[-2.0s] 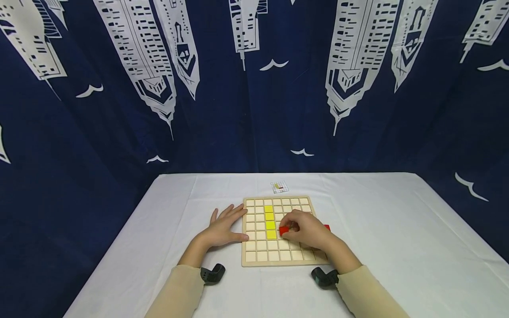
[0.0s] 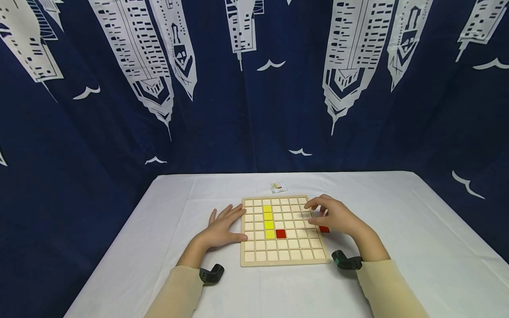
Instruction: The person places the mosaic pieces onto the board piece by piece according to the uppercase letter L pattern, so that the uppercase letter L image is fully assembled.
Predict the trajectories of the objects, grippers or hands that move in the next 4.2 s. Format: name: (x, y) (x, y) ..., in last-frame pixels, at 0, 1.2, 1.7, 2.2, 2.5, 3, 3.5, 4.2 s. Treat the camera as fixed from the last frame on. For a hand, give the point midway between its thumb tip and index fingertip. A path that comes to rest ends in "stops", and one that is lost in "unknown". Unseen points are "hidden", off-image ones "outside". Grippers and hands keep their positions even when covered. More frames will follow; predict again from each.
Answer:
red square mosaic tile: (324, 229) (324, 228) (324, 227) (323, 224) (320, 225) (310, 226) (300, 227) (291, 232)
right hand: (313, 215) (327, 229) (327, 229) (326, 226) (323, 227) (314, 227) (304, 230) (295, 234)

